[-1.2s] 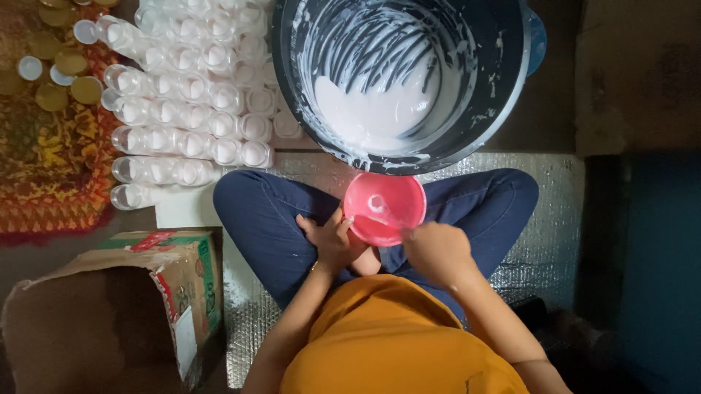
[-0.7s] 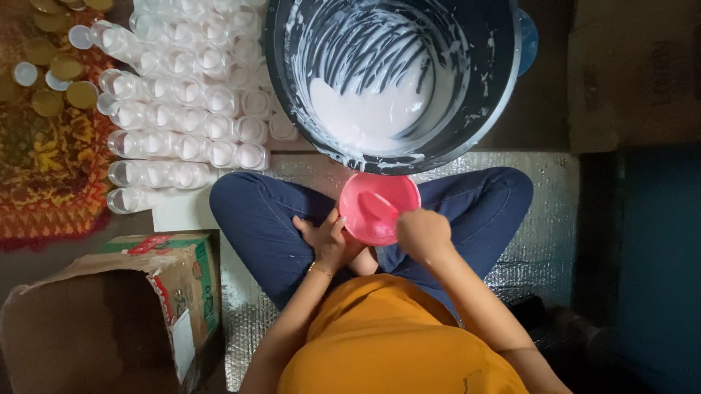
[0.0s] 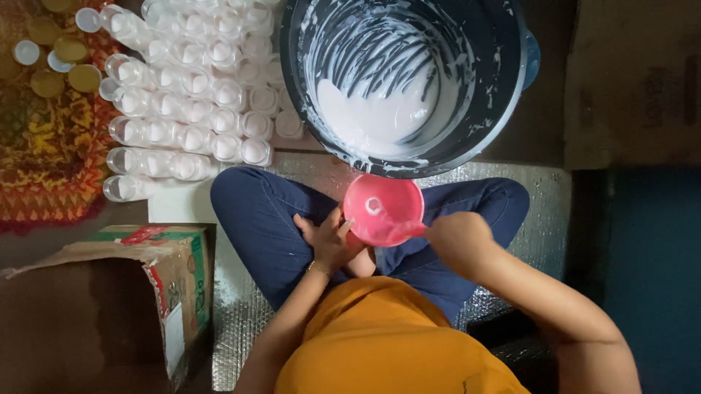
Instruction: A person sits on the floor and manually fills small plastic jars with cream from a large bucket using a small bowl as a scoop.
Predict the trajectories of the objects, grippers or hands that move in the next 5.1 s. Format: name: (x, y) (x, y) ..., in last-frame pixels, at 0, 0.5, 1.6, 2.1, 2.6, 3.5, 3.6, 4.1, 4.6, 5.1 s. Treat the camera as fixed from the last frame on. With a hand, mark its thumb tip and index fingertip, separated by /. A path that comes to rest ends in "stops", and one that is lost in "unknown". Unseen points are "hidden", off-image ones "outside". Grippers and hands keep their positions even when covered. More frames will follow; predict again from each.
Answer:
pink plastic funnel: (383, 209) (383, 210) (376, 204) (370, 204) (369, 211) (383, 227) (386, 227) (421, 214) (415, 208) (420, 207)
pink plastic spoon: (407, 229) (399, 217) (395, 222) (566, 114) (518, 107) (518, 107) (518, 107) hidden hidden hidden
left hand: (373, 233)/(352, 216) (370, 232)/(355, 218) (342, 225)/(344, 213) (361, 245)/(337, 214) (305, 228)/(276, 205) (348, 223)/(341, 195) (348, 221)/(337, 197) (318, 200)/(310, 185) (325, 199)/(315, 186) (326, 201)/(317, 188)
right hand: (439, 229)/(442, 239) (425, 223)/(424, 228) (412, 253)/(412, 232) (544, 156)/(551, 141) (522, 114)/(541, 105) (417, 240)/(419, 229) (423, 242)/(425, 229) (455, 232)/(456, 222) (451, 220)/(452, 211) (453, 217)/(455, 210)

